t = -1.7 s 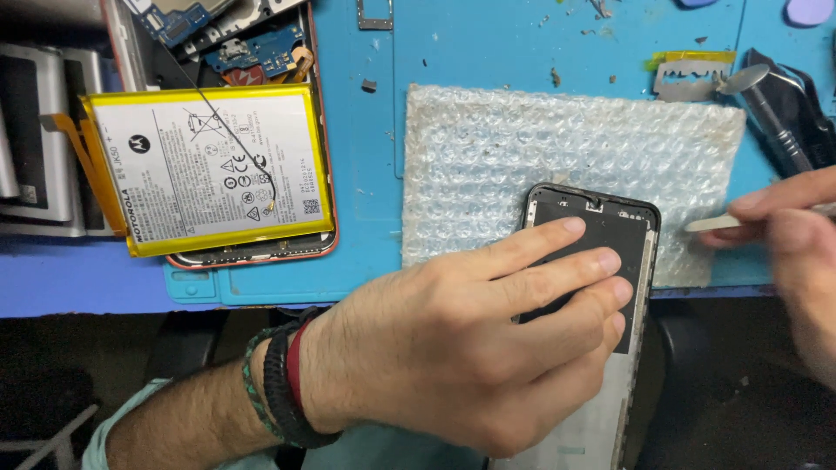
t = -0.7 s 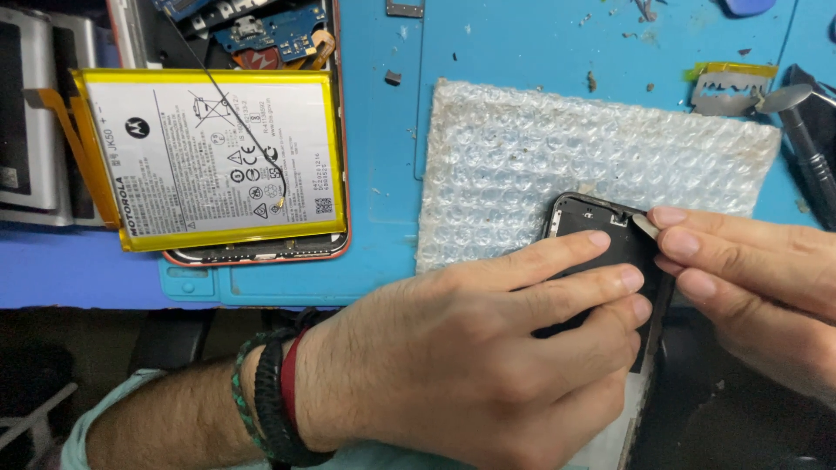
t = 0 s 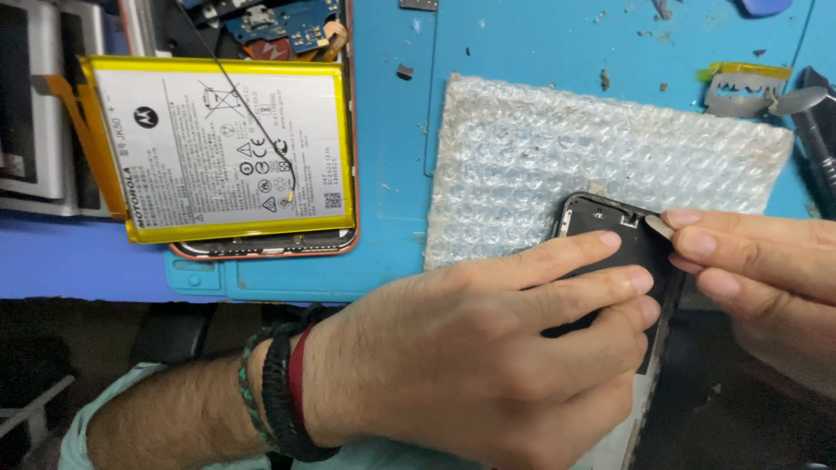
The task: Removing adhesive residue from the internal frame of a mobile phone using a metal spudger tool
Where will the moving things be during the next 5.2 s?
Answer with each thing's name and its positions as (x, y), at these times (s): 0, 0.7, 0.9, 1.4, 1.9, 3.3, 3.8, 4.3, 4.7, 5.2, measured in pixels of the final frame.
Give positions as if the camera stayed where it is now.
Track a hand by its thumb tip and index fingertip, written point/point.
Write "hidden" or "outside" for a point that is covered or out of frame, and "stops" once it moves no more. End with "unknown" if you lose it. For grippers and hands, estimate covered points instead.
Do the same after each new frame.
black and silver phone frame: (598, 350) (593, 351) (592, 351) (595, 350) (594, 346) (596, 350) (592, 346) (588, 361) stops
metal spudger: (667, 232) (660, 227) (657, 228) (656, 229) (660, 227) (673, 230) (691, 235) (701, 267) (711, 300) (695, 305)
left hand: (617, 366)/(607, 362) (621, 367)/(605, 360) (614, 362)/(609, 356) (620, 368)/(606, 360) (622, 367)/(607, 357) (614, 361)/(607, 362) (617, 369)/(617, 354) (613, 359)/(613, 355) (605, 352)/(592, 370) (600, 363)/(589, 375)
right hand: (718, 283)/(687, 236) (713, 282)/(682, 230) (710, 284)/(686, 236) (709, 284)/(681, 231) (712, 285)/(687, 234) (723, 304)/(696, 240) (753, 320)/(764, 289) (798, 224)/(730, 163) (711, 238)/(665, 201) (692, 248)/(653, 203)

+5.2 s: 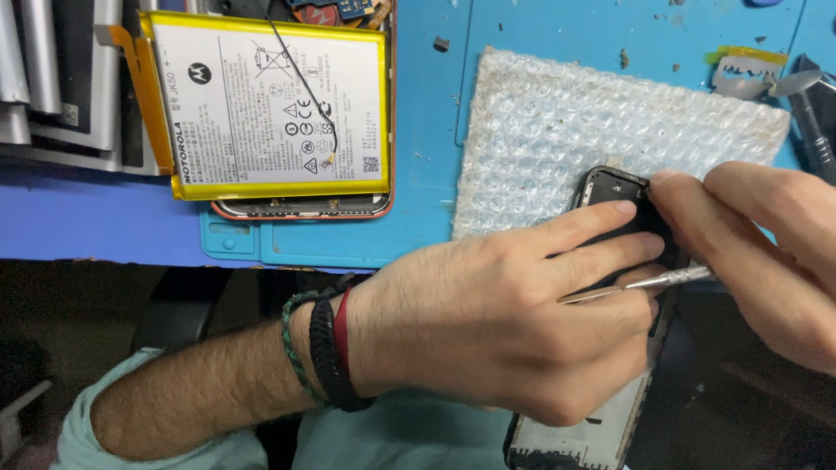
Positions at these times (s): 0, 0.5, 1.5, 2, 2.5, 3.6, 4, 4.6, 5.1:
black and silver phone frame: (604, 324) (605, 322) (610, 315) (612, 313) (630, 297) (604, 298) stops
metal spudger: (696, 273) (711, 256) hidden hidden (741, 183) (651, 218) (644, 216) (654, 215) (655, 213)
left hand: (617, 317)/(603, 336) (619, 304)/(606, 330) (638, 312)/(636, 308) (639, 322)/(640, 309) (657, 304)/(656, 304) (634, 321)/(627, 311) (632, 316)/(631, 295) (633, 321)/(635, 289) (628, 321)/(636, 297)
right hand: (692, 222)/(657, 179) (680, 210)/(674, 181) unknown

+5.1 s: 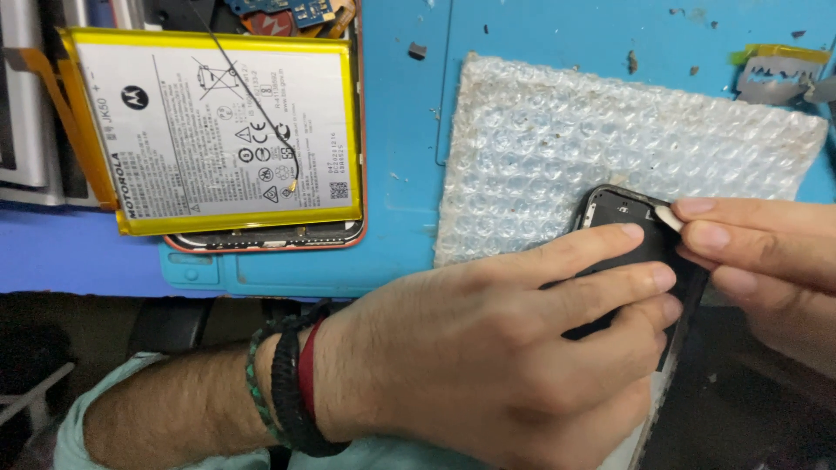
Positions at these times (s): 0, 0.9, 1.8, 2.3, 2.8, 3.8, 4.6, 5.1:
left hand: (640, 377)/(651, 336) (637, 366)/(637, 348) (639, 370)/(639, 349) (637, 373)/(638, 352) (640, 368)/(638, 355) (643, 370)/(650, 346) (631, 369)/(633, 355) (636, 376)/(633, 355)
right hand: (732, 286)/(696, 237) (729, 285)/(692, 233) (742, 285)/(701, 235) (744, 286)/(699, 229) (731, 283)/(691, 219) (740, 278)/(708, 229) (734, 280)/(691, 227) (733, 283)/(693, 221)

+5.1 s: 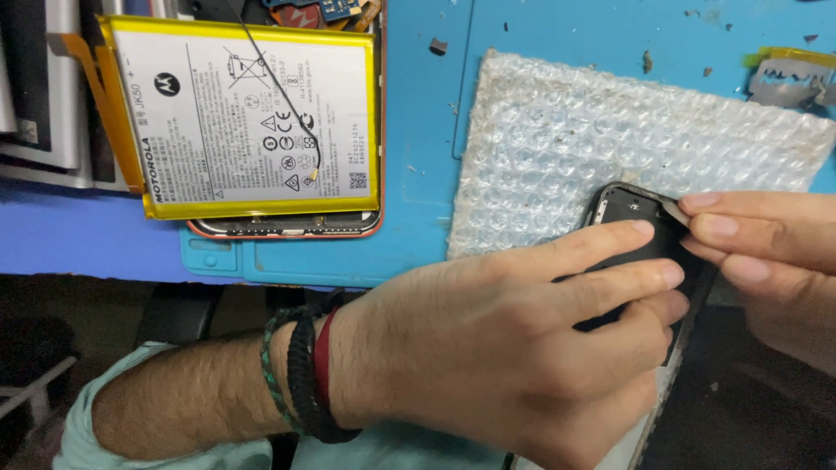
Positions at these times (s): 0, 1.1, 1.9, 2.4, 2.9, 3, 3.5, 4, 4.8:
black and silver phone frame: (615, 337) (612, 339) (611, 340) (621, 357) (619, 362) (620, 363) (619, 362) (621, 358) (620, 354)
metal spudger: (683, 218) (671, 216) (695, 229) outside (756, 295) (745, 296) (730, 281) (765, 266) hidden
left hand: (643, 366)/(639, 348) (641, 354)/(636, 344) (633, 361)/(640, 344) (648, 360)/(642, 358) (636, 340)/(611, 369) (628, 340)/(602, 373) (633, 338)/(604, 371) (643, 357)/(634, 361) (647, 361)/(646, 348)
right hand: (738, 283)/(698, 222) (726, 279)/(688, 222) (754, 285)/(716, 232) (721, 210)/(728, 174) (682, 189)/(694, 184) (685, 190)/(695, 183) (708, 177)/(719, 166) (724, 168)/(730, 190) (646, 200)/(682, 252)

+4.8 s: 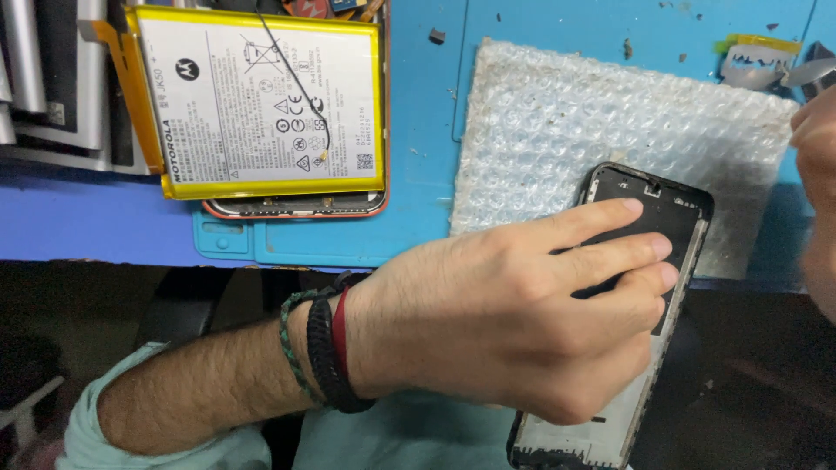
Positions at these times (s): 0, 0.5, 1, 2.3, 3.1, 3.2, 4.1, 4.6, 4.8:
black and silver phone frame: (610, 322) (621, 321) (631, 312) (606, 313) stops
metal spudger: hidden hidden (769, 183) (676, 221) (662, 216) (671, 220) stops
left hand: (634, 324)/(633, 318) (641, 327)/(653, 309) (652, 321)/(655, 309) (635, 334)/(635, 317) (630, 323)/(626, 318) (639, 327)/(637, 315) stops

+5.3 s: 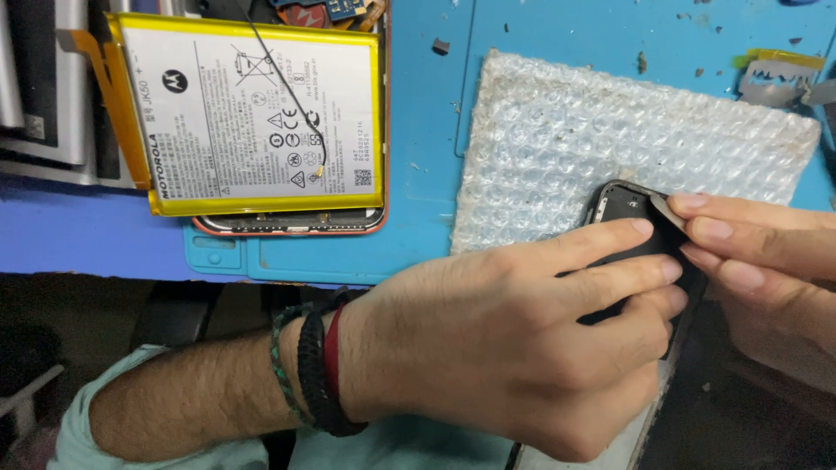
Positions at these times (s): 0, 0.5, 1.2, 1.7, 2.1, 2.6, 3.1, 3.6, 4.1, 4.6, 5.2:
black and silver phone frame: (615, 336) (617, 336) (611, 339) (612, 355) (609, 359) (608, 359) (607, 354) (612, 349) stops
metal spudger: (679, 223) (677, 221) (673, 215) (703, 215) (744, 214) (650, 233) (662, 229) (714, 211) (765, 201) (795, 215) (795, 176)
left hand: (645, 348)/(645, 334) (649, 349)/(644, 342) (646, 350)/(638, 346) (649, 362)/(645, 341) (630, 353)/(617, 356) (620, 336)/(582, 376) (633, 335)/(591, 370) (638, 338)/(619, 361) (640, 342)/(638, 348) stops
right hand: (733, 296)/(687, 220) (723, 294)/(689, 224) (708, 279)/(677, 220) unknown

